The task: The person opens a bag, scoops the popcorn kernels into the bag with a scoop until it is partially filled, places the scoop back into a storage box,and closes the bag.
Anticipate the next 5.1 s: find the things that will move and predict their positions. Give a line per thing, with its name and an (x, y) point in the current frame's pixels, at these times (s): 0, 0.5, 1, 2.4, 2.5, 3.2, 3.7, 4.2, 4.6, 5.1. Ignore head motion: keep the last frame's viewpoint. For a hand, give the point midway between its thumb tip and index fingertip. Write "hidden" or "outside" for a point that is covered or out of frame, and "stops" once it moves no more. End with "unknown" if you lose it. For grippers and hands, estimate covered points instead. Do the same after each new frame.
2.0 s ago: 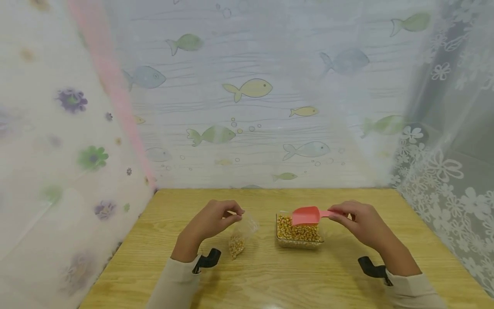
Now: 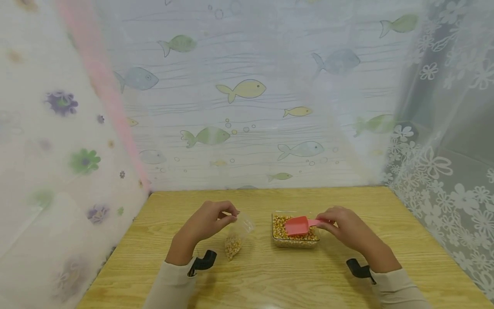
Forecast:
pink plastic scoop: (301, 225) (310, 225) (304, 227) (299, 227) (298, 227) (299, 222) (299, 219) (294, 217) (284, 213) (271, 214)
right hand: (314, 224) (323, 222) (316, 226) (310, 225) (310, 225) (313, 221) (313, 219) (309, 216) (300, 212) (286, 212)

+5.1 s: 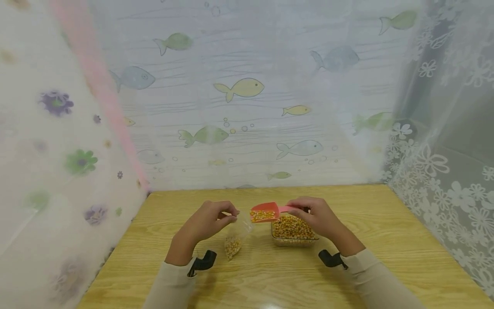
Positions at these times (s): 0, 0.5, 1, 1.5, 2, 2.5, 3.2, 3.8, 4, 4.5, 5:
pink plastic scoop: (269, 212) (259, 215) (255, 215) (254, 212) (251, 211) (259, 208) (293, 212) (308, 219) (311, 220) (312, 222) (307, 224)
right hand: (284, 210) (273, 211) (268, 211) (264, 208) (261, 207) (273, 204) (309, 211) (321, 217) (323, 218) (321, 220) (316, 222)

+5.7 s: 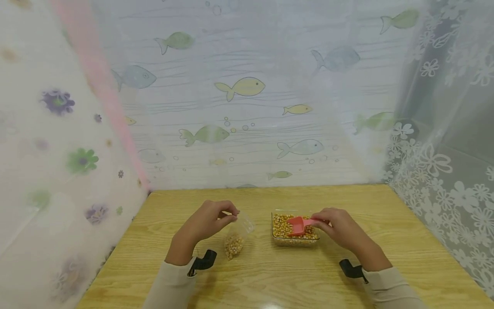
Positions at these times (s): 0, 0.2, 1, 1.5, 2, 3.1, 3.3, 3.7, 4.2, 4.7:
pink plastic scoop: (299, 225) (299, 225) (298, 225) (302, 223) (300, 220) (292, 215) (288, 214) (273, 211) (262, 213) (258, 214)
right hand: (308, 223) (306, 223) (307, 223) (314, 219) (315, 216) (307, 213) (303, 211) (288, 208) (276, 209) (272, 210)

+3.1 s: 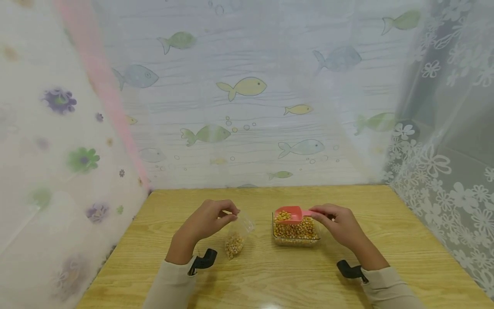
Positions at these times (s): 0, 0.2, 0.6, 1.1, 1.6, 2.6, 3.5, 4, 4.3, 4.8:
pink plastic scoop: (293, 215) (289, 214) (274, 211) (264, 212) (259, 213) (254, 217) (260, 212) (267, 209) (280, 210) (298, 212)
right hand: (308, 213) (304, 211) (289, 208) (277, 208) (274, 210) (266, 212) (270, 206) (282, 205) (295, 208) (314, 211)

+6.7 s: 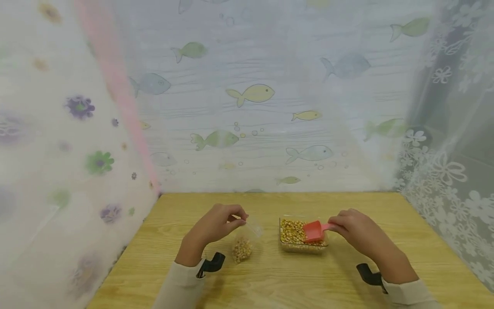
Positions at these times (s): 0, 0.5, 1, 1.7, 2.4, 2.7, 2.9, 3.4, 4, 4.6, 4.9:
pink plastic scoop: (316, 231) (313, 231) (310, 231) (312, 226) (310, 223) (309, 221) (308, 220) (299, 218) (283, 214) (271, 217) (268, 220)
right hand: (326, 229) (320, 229) (318, 229) (324, 223) (325, 220) (326, 218) (324, 217) (315, 215) (298, 211) (285, 214) (282, 217)

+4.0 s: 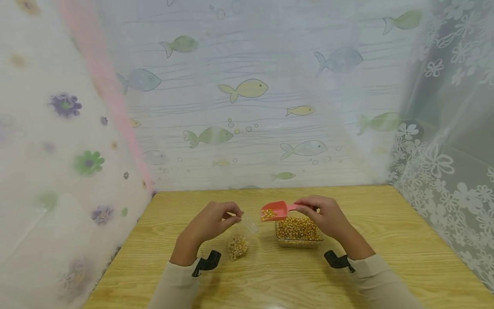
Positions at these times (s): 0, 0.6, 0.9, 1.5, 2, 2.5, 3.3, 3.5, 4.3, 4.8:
pink plastic scoop: (279, 210) (267, 214) (263, 217) (259, 218) (256, 216) (267, 213) (305, 218) (309, 219) (315, 226) (310, 227)
right hand: (293, 207) (281, 210) (278, 214) (267, 214) (263, 210) (279, 209) (320, 216) (323, 216) (324, 223) (320, 225)

